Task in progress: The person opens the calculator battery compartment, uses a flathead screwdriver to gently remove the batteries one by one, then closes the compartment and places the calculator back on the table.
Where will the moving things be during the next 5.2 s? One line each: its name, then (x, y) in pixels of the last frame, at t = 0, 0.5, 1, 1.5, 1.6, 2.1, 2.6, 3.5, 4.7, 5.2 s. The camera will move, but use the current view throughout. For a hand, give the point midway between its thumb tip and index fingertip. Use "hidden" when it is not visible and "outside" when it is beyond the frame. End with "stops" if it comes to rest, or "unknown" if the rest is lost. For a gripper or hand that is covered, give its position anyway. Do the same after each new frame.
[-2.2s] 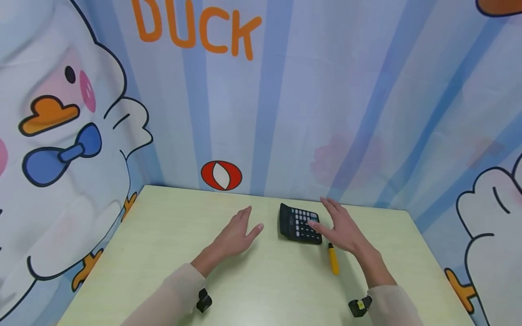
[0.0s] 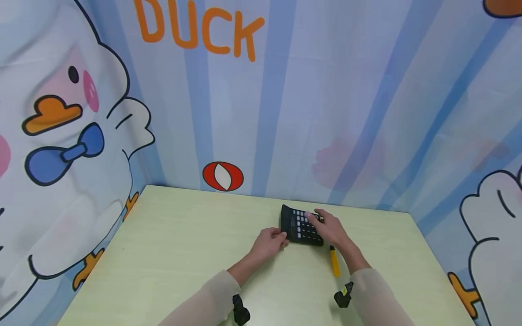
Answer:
black calculator: (301, 225) (300, 225) (295, 227) (293, 222) (292, 220) (291, 214) (291, 212) (291, 212) (283, 210) (281, 215)
left hand: (281, 227) (282, 228) (275, 226) (270, 220) (270, 217) (269, 210) (271, 208) (272, 209) (266, 206) (264, 209)
right hand: (307, 207) (308, 205) (304, 205) (306, 203) (306, 201) (304, 199) (305, 197) (306, 200) (299, 203) (297, 206)

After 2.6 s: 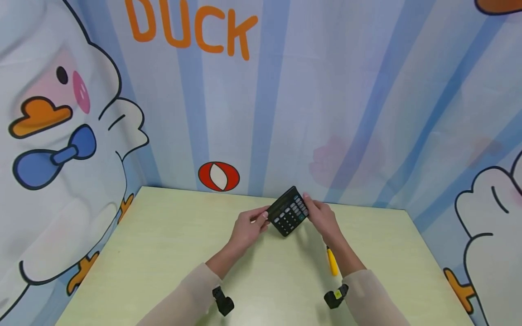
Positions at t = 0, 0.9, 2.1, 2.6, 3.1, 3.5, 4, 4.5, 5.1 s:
black calculator: (288, 211) (288, 212) (280, 209) (277, 214) (277, 219) (279, 220) (278, 224) (276, 232) (273, 237)
left hand: (267, 208) (269, 208) (262, 205) (261, 209) (260, 211) (263, 213) (262, 217) (260, 224) (258, 229)
right hand: (301, 196) (302, 199) (296, 202) (293, 205) (292, 212) (294, 215) (292, 219) (289, 226) (287, 232)

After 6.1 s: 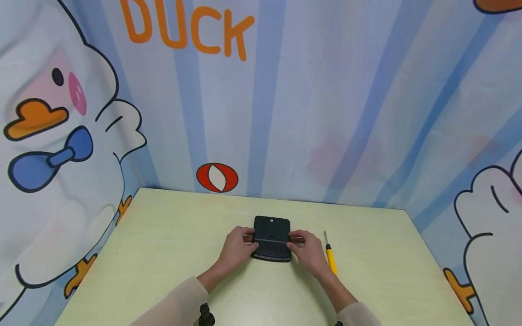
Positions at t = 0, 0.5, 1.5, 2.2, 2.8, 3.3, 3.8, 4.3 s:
left hand: (256, 232) (257, 233) (265, 232) (271, 233) stops
right hand: (286, 233) (286, 233) (283, 234) (274, 233) stops

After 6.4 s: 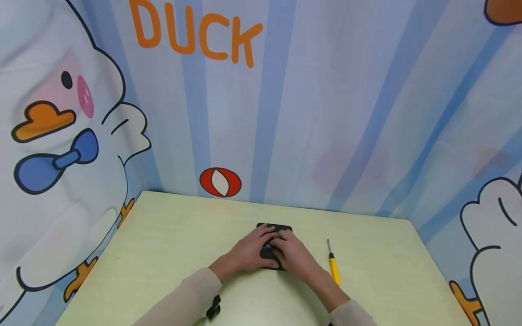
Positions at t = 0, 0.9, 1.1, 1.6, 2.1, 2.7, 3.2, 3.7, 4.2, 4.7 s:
small black battery cover: hidden (277, 245) (277, 245) (279, 244) (286, 243) (295, 243) (299, 242) (301, 242) (304, 244) (305, 246)
right hand: (270, 241) (273, 241) (274, 240) (278, 240) (280, 238) (288, 236) (291, 236) (295, 237) (298, 239) (300, 242)

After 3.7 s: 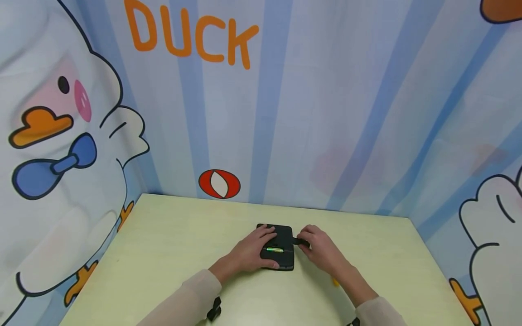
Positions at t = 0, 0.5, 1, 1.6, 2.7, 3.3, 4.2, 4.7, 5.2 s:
small black battery cover: (301, 242) (304, 244) (305, 246) (306, 251) stops
right hand: (294, 237) (298, 239) (299, 242) (300, 245) (301, 248) (300, 247) (300, 247) (301, 246) (307, 245)

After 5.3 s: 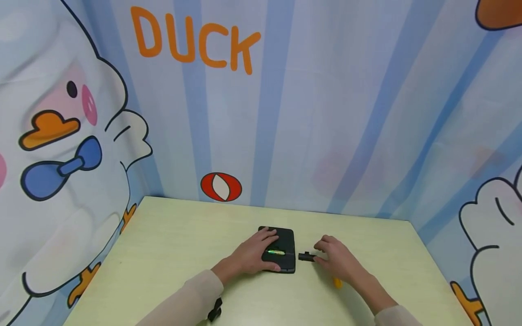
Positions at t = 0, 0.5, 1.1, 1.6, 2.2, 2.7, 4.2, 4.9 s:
yellow-handled screwdriver: (338, 283) (338, 283) (338, 283) (333, 264) (334, 259) (331, 254) (311, 247) (304, 253)
right hand: (310, 247) (317, 249) (326, 255) (329, 260) (333, 259) (328, 251) (311, 243) (304, 245)

